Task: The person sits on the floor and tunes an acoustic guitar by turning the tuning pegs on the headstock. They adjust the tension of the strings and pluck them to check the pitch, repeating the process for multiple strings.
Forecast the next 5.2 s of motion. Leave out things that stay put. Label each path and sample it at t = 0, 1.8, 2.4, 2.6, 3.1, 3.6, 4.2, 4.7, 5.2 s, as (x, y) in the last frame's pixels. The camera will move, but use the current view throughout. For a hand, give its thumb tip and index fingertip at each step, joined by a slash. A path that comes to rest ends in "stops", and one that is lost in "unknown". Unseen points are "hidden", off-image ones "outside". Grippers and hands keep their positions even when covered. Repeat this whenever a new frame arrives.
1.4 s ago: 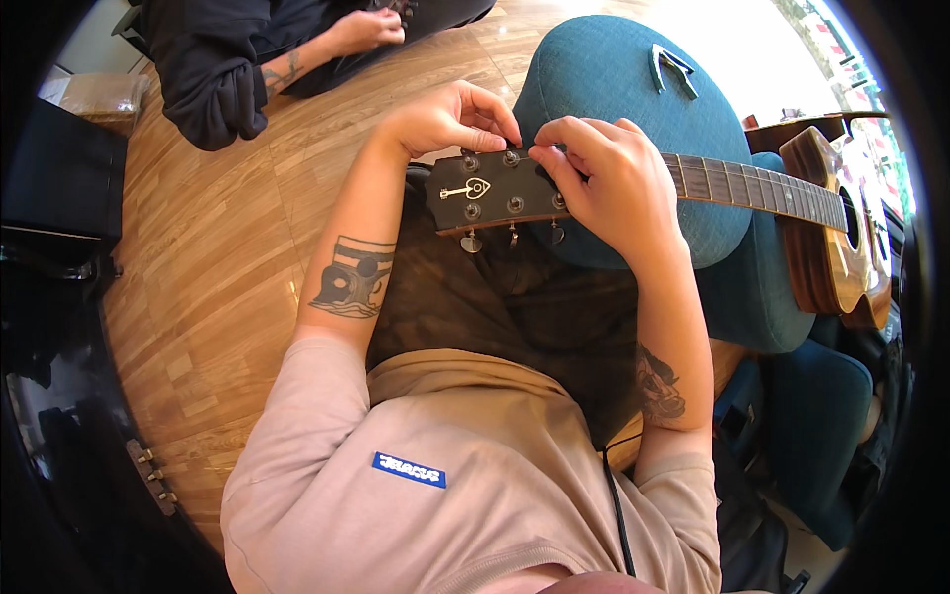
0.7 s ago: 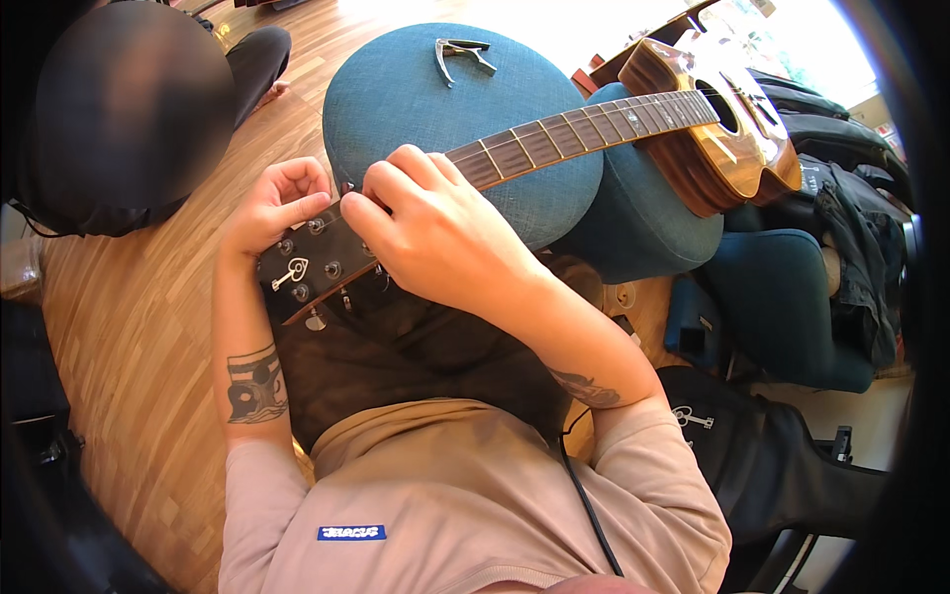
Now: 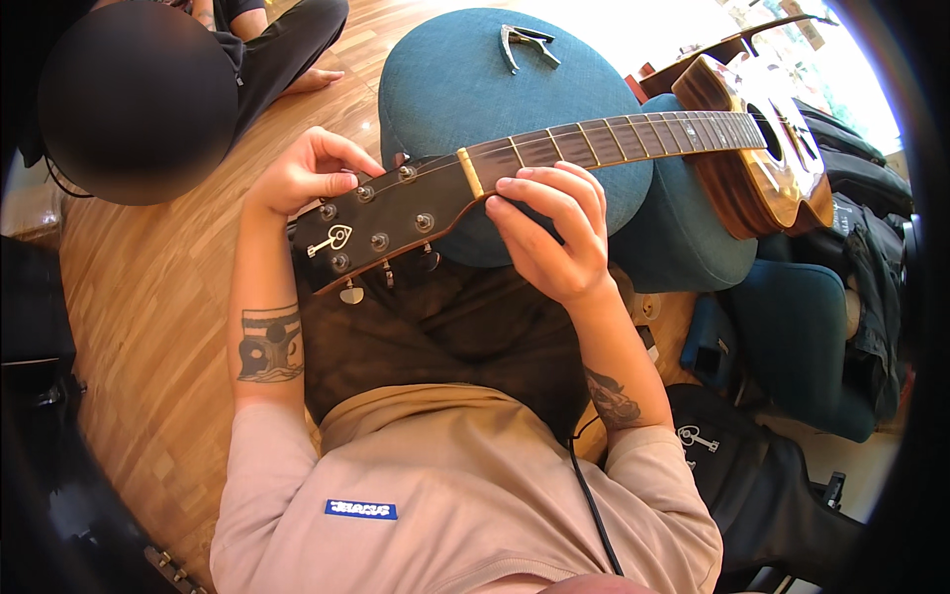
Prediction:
wooden acoustic guitar: (675, 134) (702, 132) (673, 136) (676, 137) (678, 135) (672, 136) (677, 139) stops
left hand: (353, 183)/(378, 171) (370, 176)/(342, 196) (370, 182)/(386, 176) (378, 182)/(382, 183) (365, 197)/(372, 187) (368, 201)/(375, 192) (370, 213)/(376, 198) stops
right hand: (510, 216)/(499, 202) (498, 200)/(518, 164) (511, 186)/(528, 154) stops

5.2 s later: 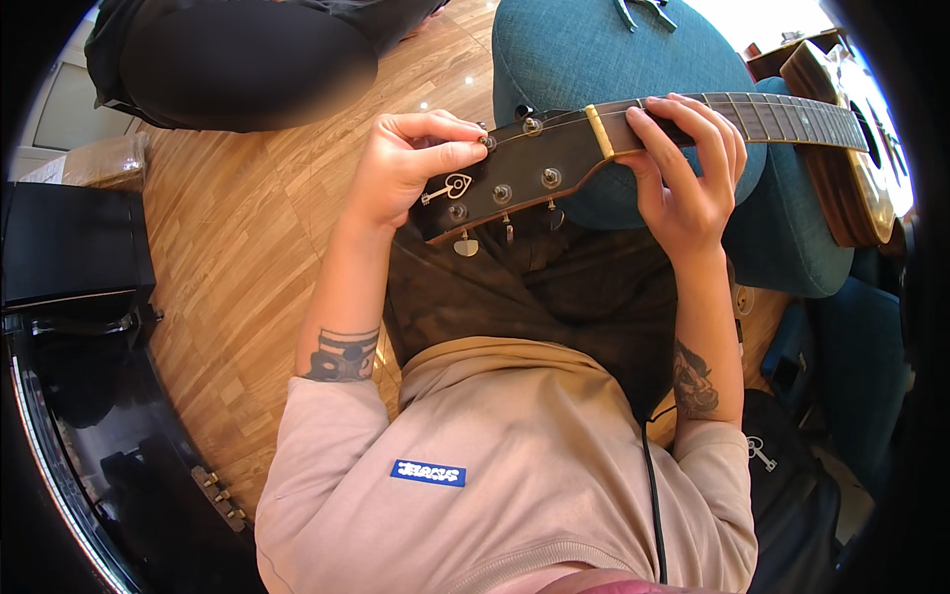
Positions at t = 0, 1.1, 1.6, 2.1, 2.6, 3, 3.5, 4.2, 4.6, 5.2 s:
wooden acoustic guitar: (794, 120) (793, 118) (797, 117) (798, 117) (813, 123) (811, 119) (802, 122) (788, 102) (772, 77) (739, 45)
left hand: (475, 155)/(479, 141) (470, 133)/(492, 125) (479, 124)/(492, 120) (508, 117)/(489, 133) (472, 116)/(470, 124) (466, 118)/(465, 129) (496, 169)/(486, 92) (590, 142)/(623, 72) (530, 101)/(563, 41) (492, 74)/(510, 18)

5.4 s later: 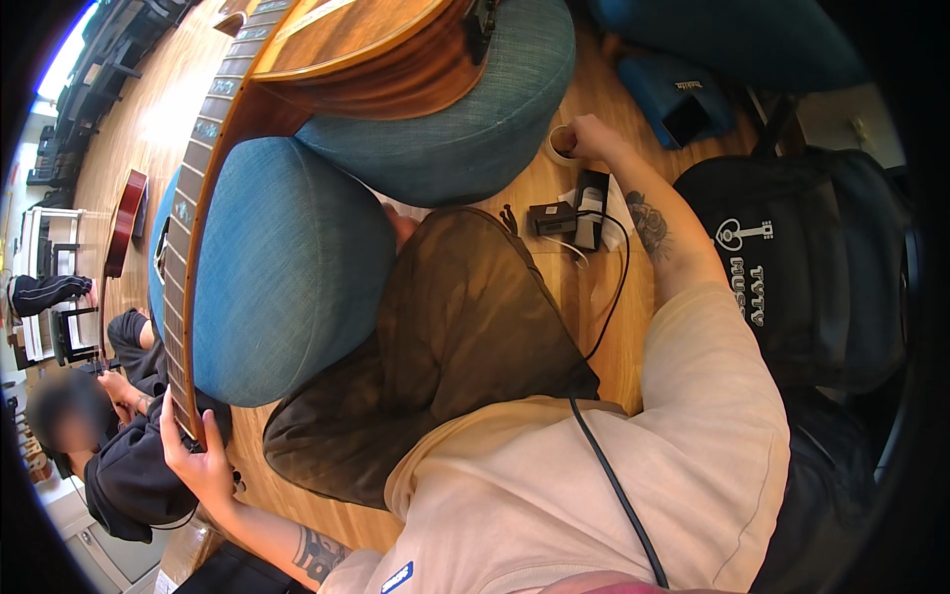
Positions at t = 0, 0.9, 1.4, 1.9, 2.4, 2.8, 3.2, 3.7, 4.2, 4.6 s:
wooden acoustic guitar: (220, 104) (214, 107) (219, 105) (239, 93) (249, 105) (256, 109) (213, 178) (187, 284) (186, 296) (174, 260)
small dark bridge pin: hidden hidden (607, 132) (583, 168) (501, 197) hidden hidden hidden hidden hidden
left hand: (201, 413)/(170, 389) (200, 407)/(171, 386) (203, 403)/(176, 381) (210, 397)/(184, 374) (222, 390)/(190, 372) (230, 390)/(190, 369) (232, 387)/(196, 368) (225, 371)/(186, 356) (224, 370)/(188, 355) (217, 378)/(190, 362)
right hand: (578, 151)/(573, 142) (578, 151)/(577, 144) (612, 136)/(612, 134) (589, 172)/(589, 169) (525, 207)/(514, 209) (514, 225)/(501, 222) (481, 234)/(464, 235) (460, 243)/(439, 244) (444, 260)/(424, 261) (443, 275)/(423, 275)

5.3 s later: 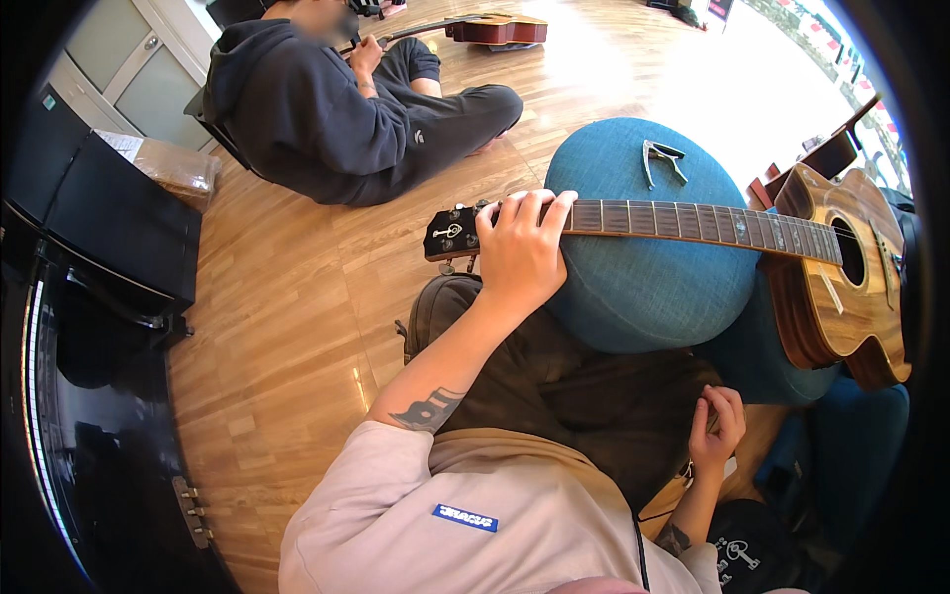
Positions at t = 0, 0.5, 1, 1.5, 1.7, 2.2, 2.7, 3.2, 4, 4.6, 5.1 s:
wooden acoustic guitar: (750, 229) (764, 223) (764, 221) (769, 224) (770, 223) (775, 230) (763, 230) (769, 223) (750, 228) (763, 233) (757, 215)
left hand: (546, 231)/(571, 194) (531, 225)/(556, 187) (523, 220)/(552, 182) (527, 218)/(555, 183) (525, 218)/(554, 181) (534, 223)/(559, 180) (529, 223)/(528, 190) (528, 212)/(532, 172) (551, 240)/(555, 180) (562, 240)/(578, 185) (563, 223)/(585, 175)
right hand: (706, 399)/(709, 389) (707, 399)/(715, 388) (728, 397)/(737, 389) (803, 412)/(811, 406) (835, 415)/(840, 411) (845, 377)/(855, 362) (826, 362)/(838, 343) (856, 365)/(869, 352) (867, 376)/(872, 357) (835, 348)/(844, 332) (735, 449)/(743, 446)

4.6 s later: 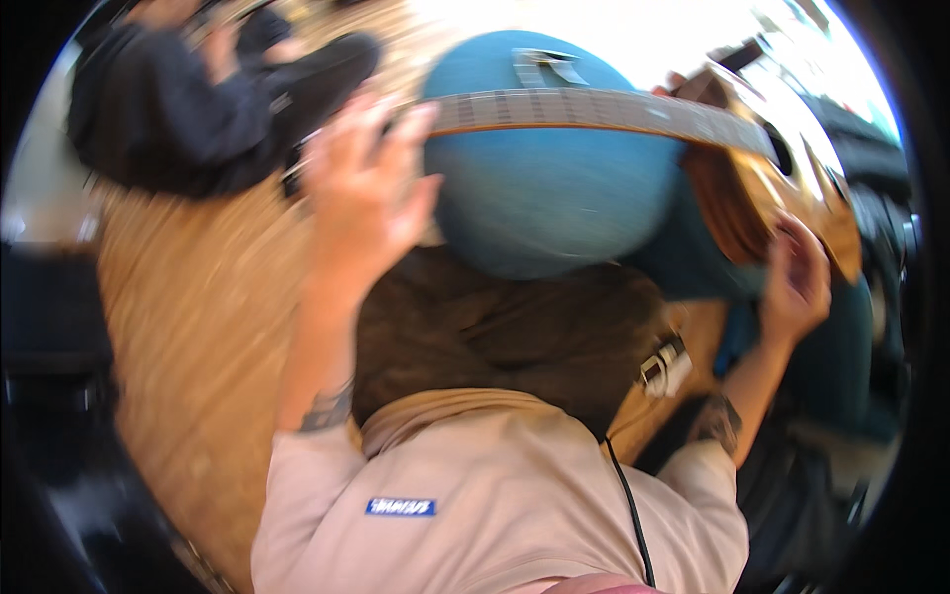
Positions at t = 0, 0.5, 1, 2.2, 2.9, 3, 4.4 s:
wooden acoustic guitar: (675, 119) (657, 105) (669, 97) (664, 127) (644, 109) stops
left hand: (422, 179)/(424, 109) (417, 159)/(429, 94) (432, 159)/(453, 99) (285, 186)/(268, 161) (441, 166)/(432, 100) (441, 163)/(432, 100) (398, 145)/(399, 113)
right hand: (780, 234)/(788, 217) (685, 348)/(693, 343) (663, 349)/(672, 343) (681, 307)/(683, 309) (698, 158)/(707, 104) (697, 157)/(704, 103) (683, 151)/(690, 107)

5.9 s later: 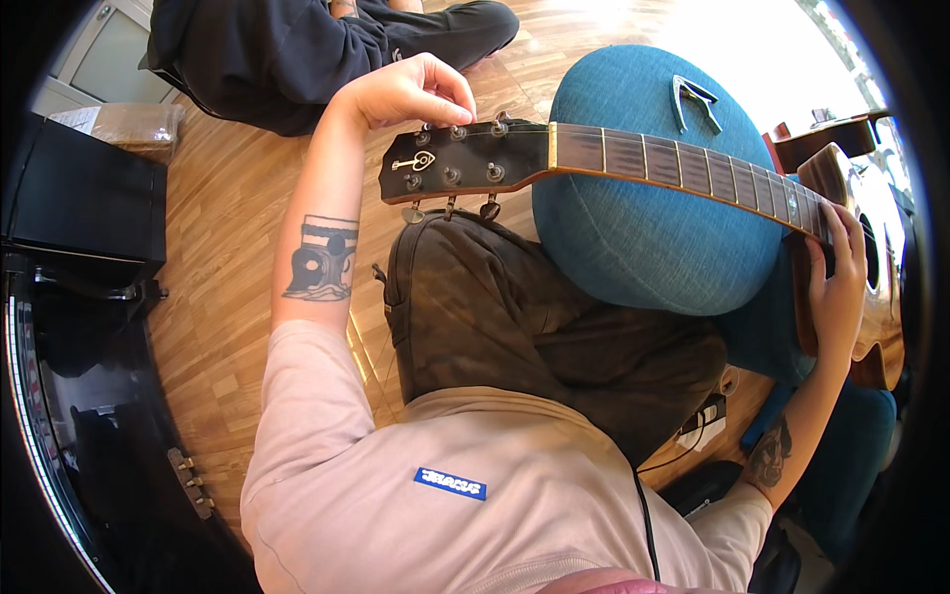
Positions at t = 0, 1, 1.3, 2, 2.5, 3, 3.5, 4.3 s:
left hand: (465, 122)/(473, 121) (463, 139)/(482, 137) (471, 120)/(477, 130) (479, 138)/(490, 136) (485, 147)/(468, 154) (471, 126)/(478, 131) (491, 129)/(471, 142) (479, 133)/(481, 136)

